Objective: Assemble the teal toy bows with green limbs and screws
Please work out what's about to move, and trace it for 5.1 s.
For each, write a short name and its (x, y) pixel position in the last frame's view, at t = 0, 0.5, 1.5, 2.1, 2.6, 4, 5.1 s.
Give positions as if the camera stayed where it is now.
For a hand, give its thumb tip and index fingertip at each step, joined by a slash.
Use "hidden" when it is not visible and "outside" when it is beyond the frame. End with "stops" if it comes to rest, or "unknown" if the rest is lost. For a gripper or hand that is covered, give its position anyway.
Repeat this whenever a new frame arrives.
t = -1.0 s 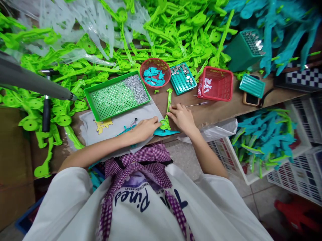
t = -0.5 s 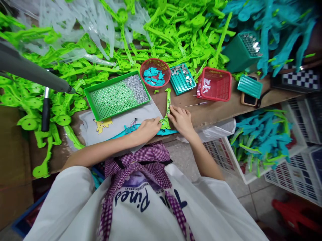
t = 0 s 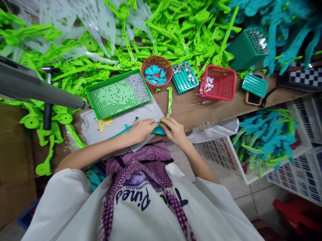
teal toy bow body: (130, 131) (132, 138) (132, 139) (131, 137) (131, 136) stops
left hand: (152, 127)/(157, 127) (153, 122)/(155, 124) (148, 124)/(152, 127) (148, 124)/(150, 129) (145, 122)/(152, 128) (159, 126)/(161, 126) (157, 126)/(157, 128)
right hand: (161, 125)/(157, 121) (161, 128)/(157, 126) (161, 130)/(155, 128) (161, 130)/(155, 128) (161, 130)/(155, 127) (168, 124)/(163, 117) (176, 104)/(174, 104)

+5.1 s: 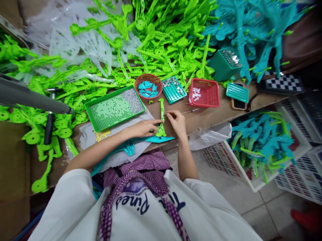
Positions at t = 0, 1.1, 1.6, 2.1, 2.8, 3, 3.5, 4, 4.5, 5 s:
green limb base half: (163, 119) (162, 120) (162, 118) (162, 119) (161, 118) (161, 118) (161, 119) (158, 131) (161, 119) (162, 118)
translucent white blade insert: hidden hidden hidden hidden hidden hidden hidden hidden (170, 84) (186, 108)
left hand: (153, 135)/(153, 136) (153, 135)/(153, 136) (154, 134)/(162, 126) (153, 135)/(161, 125) (155, 135)/(160, 124) (154, 135)/(162, 122) (154, 136)/(164, 120) (155, 139)/(162, 124) (153, 135)/(163, 119) (154, 134)/(163, 125)
right hand: (169, 114)/(167, 114) (168, 118)/(162, 115) (167, 114)/(161, 114) (168, 114)/(162, 114) (162, 120)/(163, 117) (164, 115)/(164, 115) (135, 87)/(135, 88) (108, 71)/(104, 74) (177, 68)/(175, 61) (178, 111)/(178, 109)

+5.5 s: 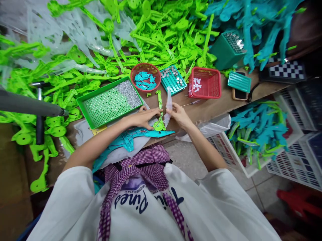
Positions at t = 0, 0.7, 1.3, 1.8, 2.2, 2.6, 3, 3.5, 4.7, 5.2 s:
left hand: (153, 129)/(161, 118) (153, 129)/(164, 114) (154, 129)/(165, 110) (154, 129)/(165, 111) (153, 129)/(163, 119) (152, 130)/(164, 120) (152, 130)/(163, 120) (153, 130)/(162, 119) (153, 132)/(166, 110) (153, 131)/(167, 112)
right hand: (166, 110)/(166, 106) (162, 111)/(164, 109) (166, 105)/(164, 107) (164, 95)/(164, 97) (164, 95)/(164, 97) (163, 96)/(164, 99) (166, 100)/(161, 94) (167, 95)/(161, 88) (163, 127)/(157, 125) (166, 124)/(160, 125)

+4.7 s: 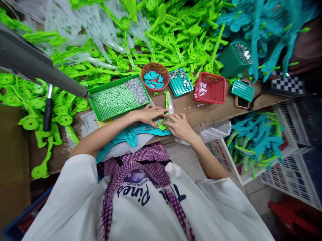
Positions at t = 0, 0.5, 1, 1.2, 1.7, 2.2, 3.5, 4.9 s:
left hand: (157, 129)/(171, 110) (157, 128)/(172, 112) (156, 128)/(170, 114) (156, 128)/(170, 114) (156, 128)/(170, 114) (156, 128)/(168, 117) (155, 127)/(169, 115) (159, 121)/(167, 117)
right hand: (167, 125)/(161, 123) (171, 123)/(164, 123) (168, 125)/(162, 122) (168, 125)/(163, 123) (167, 126)/(161, 124) (169, 127)/(161, 124) (168, 129)/(161, 124) (126, 71)/(118, 66)

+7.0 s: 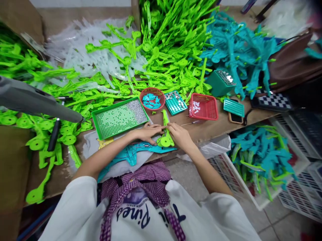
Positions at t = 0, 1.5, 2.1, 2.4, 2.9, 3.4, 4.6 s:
translucent white blade insert: (168, 128) (168, 128) hidden hidden hidden (169, 136) (169, 134)
green limb cover with round end: (167, 131) (175, 130) (167, 130) stops
left hand: (156, 146)/(166, 132) (156, 146)/(168, 133) (155, 146)/(165, 135) (155, 146)/(165, 135) (156, 145)/(164, 135) (166, 138)/(165, 132) (167, 141)/(166, 135)
right hand: (169, 131)/(164, 129) (168, 116)/(171, 115) (164, 117)/(166, 115) (164, 117)/(166, 115) (164, 117)/(166, 118) (164, 117)/(166, 118) (165, 116)/(163, 109)

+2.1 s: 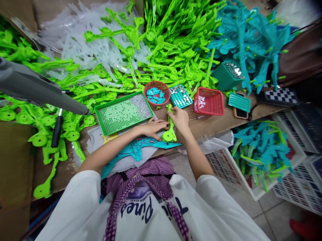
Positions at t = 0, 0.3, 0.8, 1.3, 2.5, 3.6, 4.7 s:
left hand: (160, 141)/(170, 130) (160, 141)/(170, 131) (160, 140)/(168, 131) (171, 133)/(169, 127) (172, 136)/(170, 130) (168, 136)/(168, 135) (174, 139)/(169, 131)
right hand: (169, 112)/(171, 110) (169, 112)/(170, 110) (168, 112)/(170, 113) (169, 112)/(170, 112) (169, 111)/(167, 104) stops

